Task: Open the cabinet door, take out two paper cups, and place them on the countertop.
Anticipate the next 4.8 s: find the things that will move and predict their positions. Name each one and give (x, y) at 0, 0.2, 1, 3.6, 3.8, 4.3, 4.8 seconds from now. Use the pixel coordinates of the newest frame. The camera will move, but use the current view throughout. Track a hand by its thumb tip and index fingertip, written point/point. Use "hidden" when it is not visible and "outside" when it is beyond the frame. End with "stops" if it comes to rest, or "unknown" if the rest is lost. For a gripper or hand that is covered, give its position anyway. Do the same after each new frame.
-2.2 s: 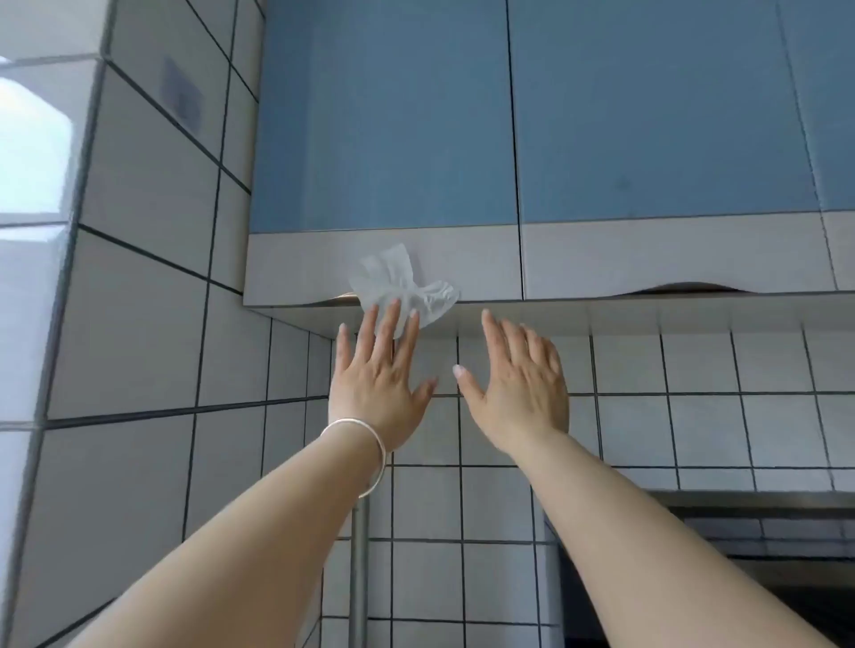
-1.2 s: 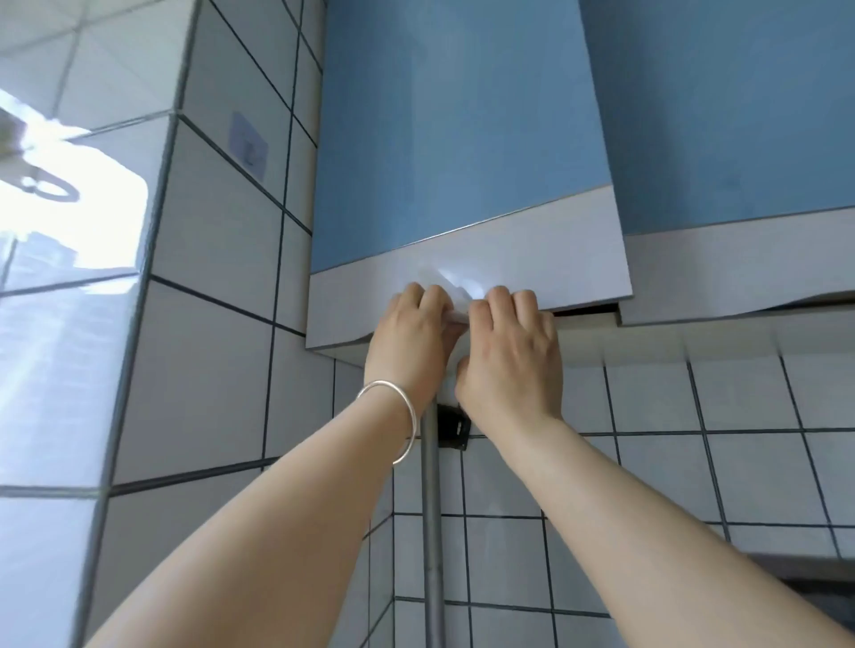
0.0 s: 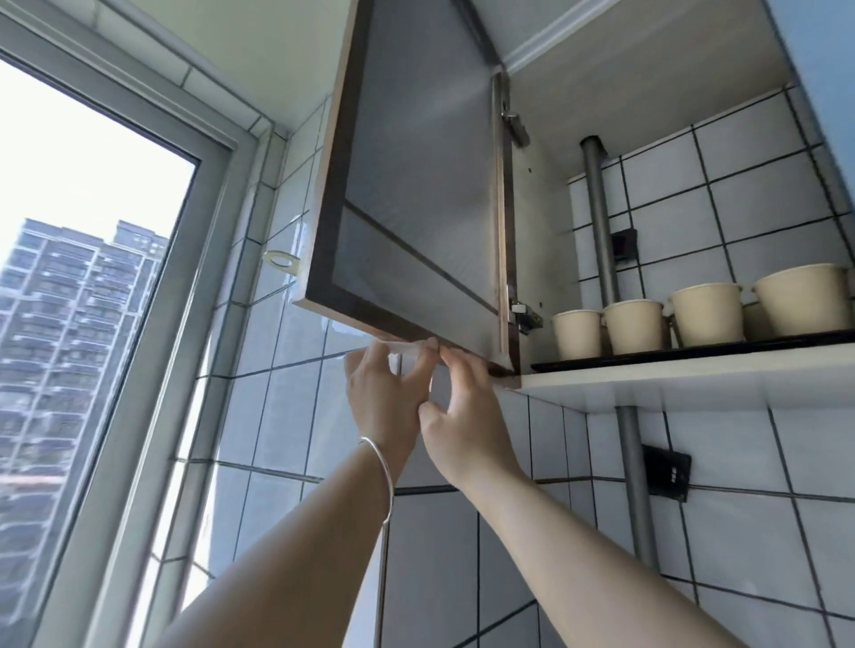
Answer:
blue cabinet door: (421, 174) (411, 176) (392, 233) hidden hidden hidden hidden
left hand: (429, 338)/(418, 355) (418, 337)/(407, 352) (571, 354)/(552, 332) unknown
right hand: (428, 392)/(432, 333) (420, 393)/(424, 336) (637, 340)/(650, 317) unknown

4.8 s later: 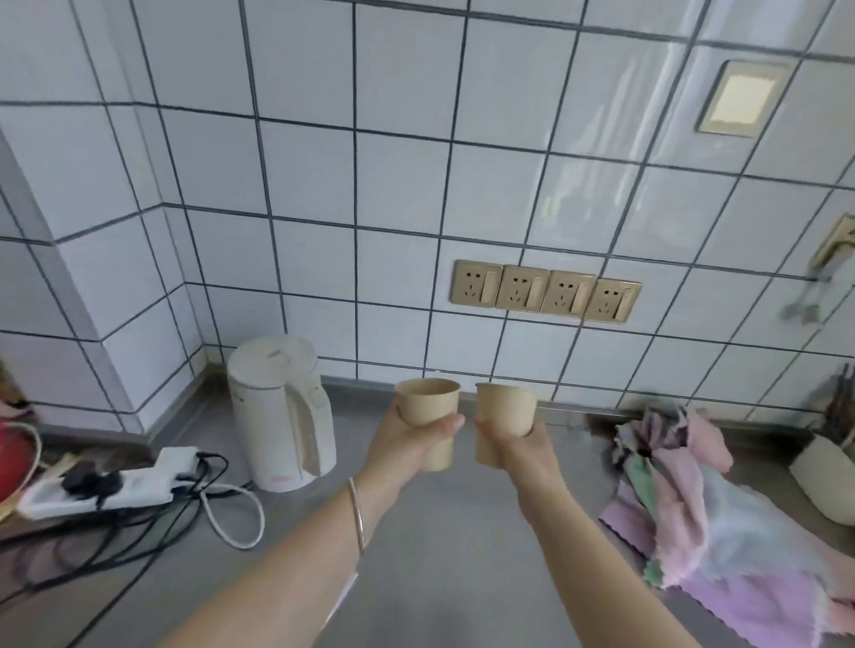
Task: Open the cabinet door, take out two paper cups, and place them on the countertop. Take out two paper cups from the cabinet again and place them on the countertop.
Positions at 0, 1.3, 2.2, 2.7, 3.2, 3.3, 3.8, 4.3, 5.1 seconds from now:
brown paper cup: (427, 420) (398, 401) stops
brown paper cup: (504, 421) (442, 407) (434, 406) stops
left hand: (467, 422)/(449, 401) (415, 412)/(393, 390) (396, 429)/(365, 416) (476, 470)/(459, 451) outside outside unknown
right hand: (475, 415)/(495, 407) (426, 420)/(445, 405) (452, 443)/(466, 427) (521, 494)/(545, 493) outside outside unknown

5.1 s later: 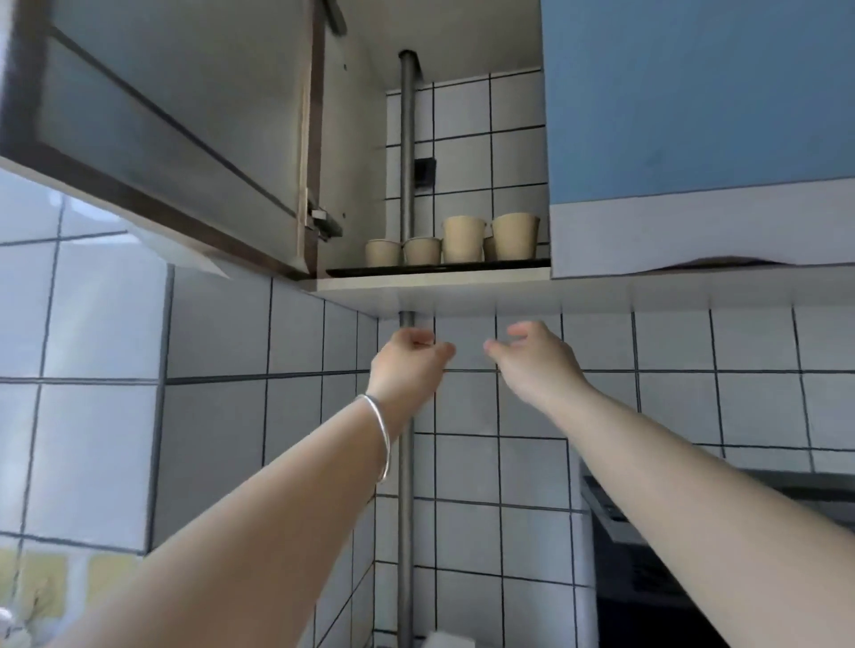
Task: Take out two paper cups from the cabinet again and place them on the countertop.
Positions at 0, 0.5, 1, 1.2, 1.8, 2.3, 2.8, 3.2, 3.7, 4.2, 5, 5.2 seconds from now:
brown paper cup: (464, 240) (464, 240) (464, 240) (466, 240) (436, 201) (344, 330) hidden hidden hidden hidden hidden hidden
brown paper cup: (516, 236) (516, 236) (510, 236) (513, 236) (486, 211) (410, 334) hidden hidden hidden hidden hidden hidden
left hand: (449, 341)/(434, 329) (457, 251)/(444, 236) (474, 235)/(432, 214) (483, 234)/(437, 220) (471, 193)/(445, 183) (379, 318)/(362, 311) outside unknown
right hand: (490, 334)/(509, 323) (489, 243)/(509, 224) (493, 242)/(542, 215) (498, 229)/(555, 213) (459, 209)/(483, 202) (377, 327)/(390, 305) outside unknown

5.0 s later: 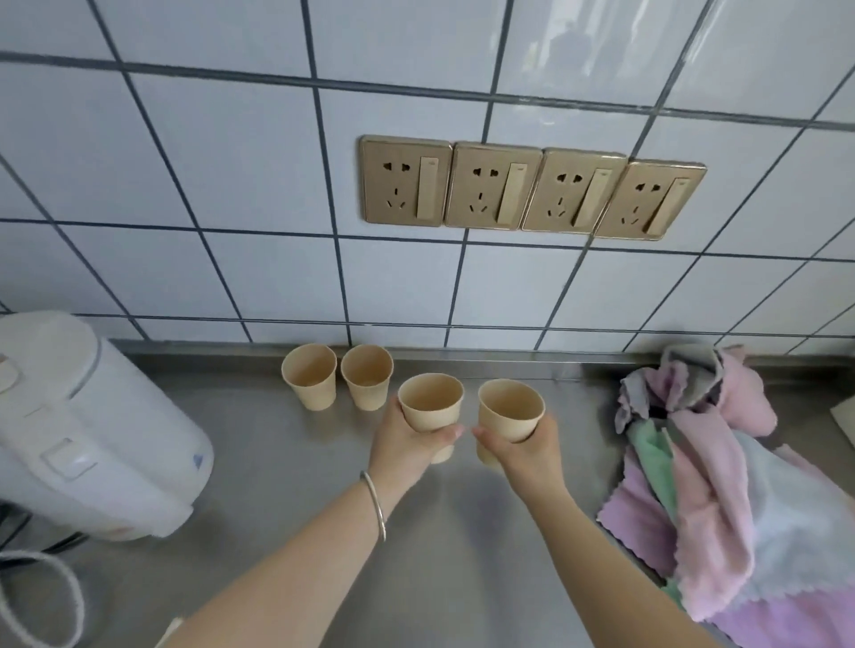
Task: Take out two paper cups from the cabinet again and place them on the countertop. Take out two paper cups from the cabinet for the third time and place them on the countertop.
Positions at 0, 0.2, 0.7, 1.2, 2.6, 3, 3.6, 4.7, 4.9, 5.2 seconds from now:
brown paper cup: (430, 413) (423, 401) (427, 381) (431, 379) hidden hidden hidden hidden hidden hidden
brown paper cup: (508, 418) (504, 407) (493, 378) (485, 379) (482, 409) stops
left hand: (468, 430)/(433, 393) (453, 422)/(423, 388) (450, 405)/(420, 374) (452, 405)/(417, 373) outside unknown
right hand: (466, 429)/(502, 413) (466, 429)/(498, 407) (466, 399)/(494, 378) (460, 403)/(488, 376) unknown

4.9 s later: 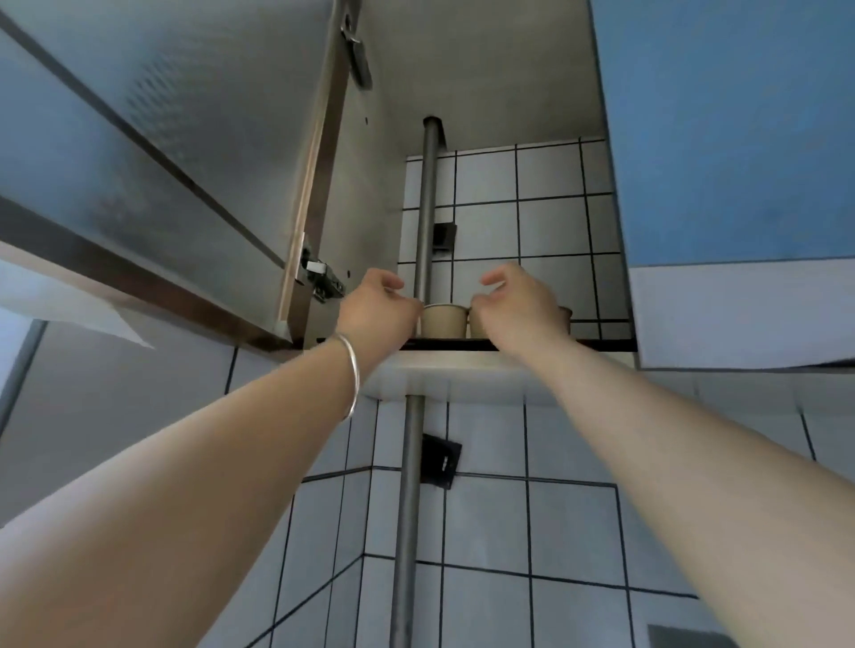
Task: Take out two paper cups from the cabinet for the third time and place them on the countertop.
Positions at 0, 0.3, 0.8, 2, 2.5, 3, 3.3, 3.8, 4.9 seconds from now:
brown paper cup: (389, 316) (389, 316) (389, 321) (364, 314) hidden hidden hidden hidden hidden
brown paper cup: (444, 322) (444, 322) (436, 323) (442, 351) hidden hidden hidden hidden hidden
left hand: (414, 296)/(401, 280) (411, 304)/(399, 288) (409, 312)/(391, 312) (388, 273)/(299, 260) unknown
right hand: (477, 292)/(479, 278) (446, 306)/(448, 286) (428, 305)/(447, 305) (421, 280)/(470, 282) unknown

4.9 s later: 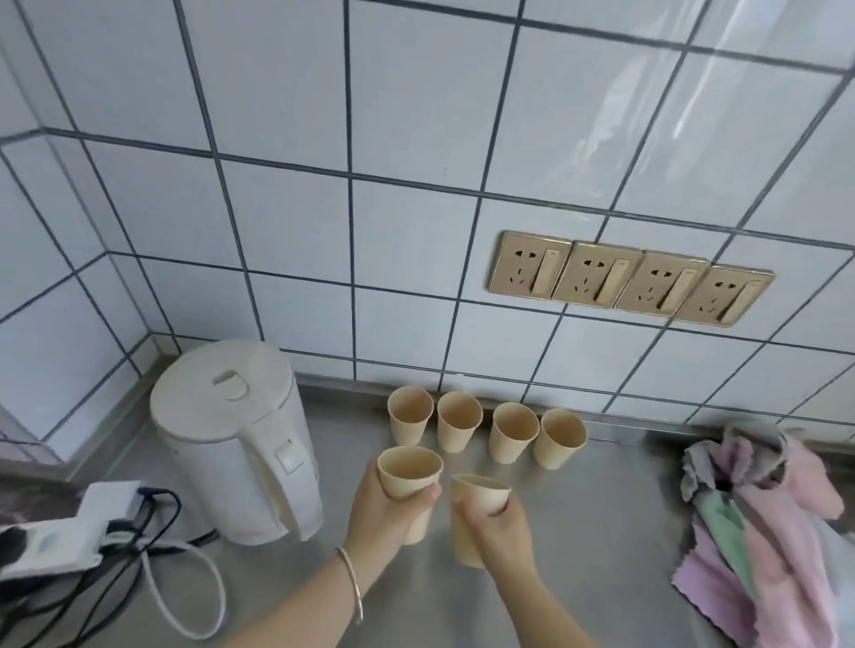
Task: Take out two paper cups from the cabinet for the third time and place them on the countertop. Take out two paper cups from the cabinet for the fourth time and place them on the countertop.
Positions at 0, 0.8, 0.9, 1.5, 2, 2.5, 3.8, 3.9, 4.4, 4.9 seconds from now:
brown paper cup: (409, 489) (399, 466) (401, 465) (401, 461) (401, 461) (401, 461) hidden hidden hidden hidden
brown paper cup: (477, 517) (456, 464) (458, 463) (454, 466) (454, 466) (454, 466) hidden hidden hidden hidden
left hand: (443, 491)/(413, 463) (429, 476)/(399, 440) (431, 475)/(399, 439) (425, 507)/(375, 451) (438, 579)/(433, 542) outside unknown
right hand: (454, 499)/(474, 491) (428, 476)/(461, 449) (429, 475)/(464, 449) (447, 507)/(480, 479) (505, 588)/(536, 574) outside unknown

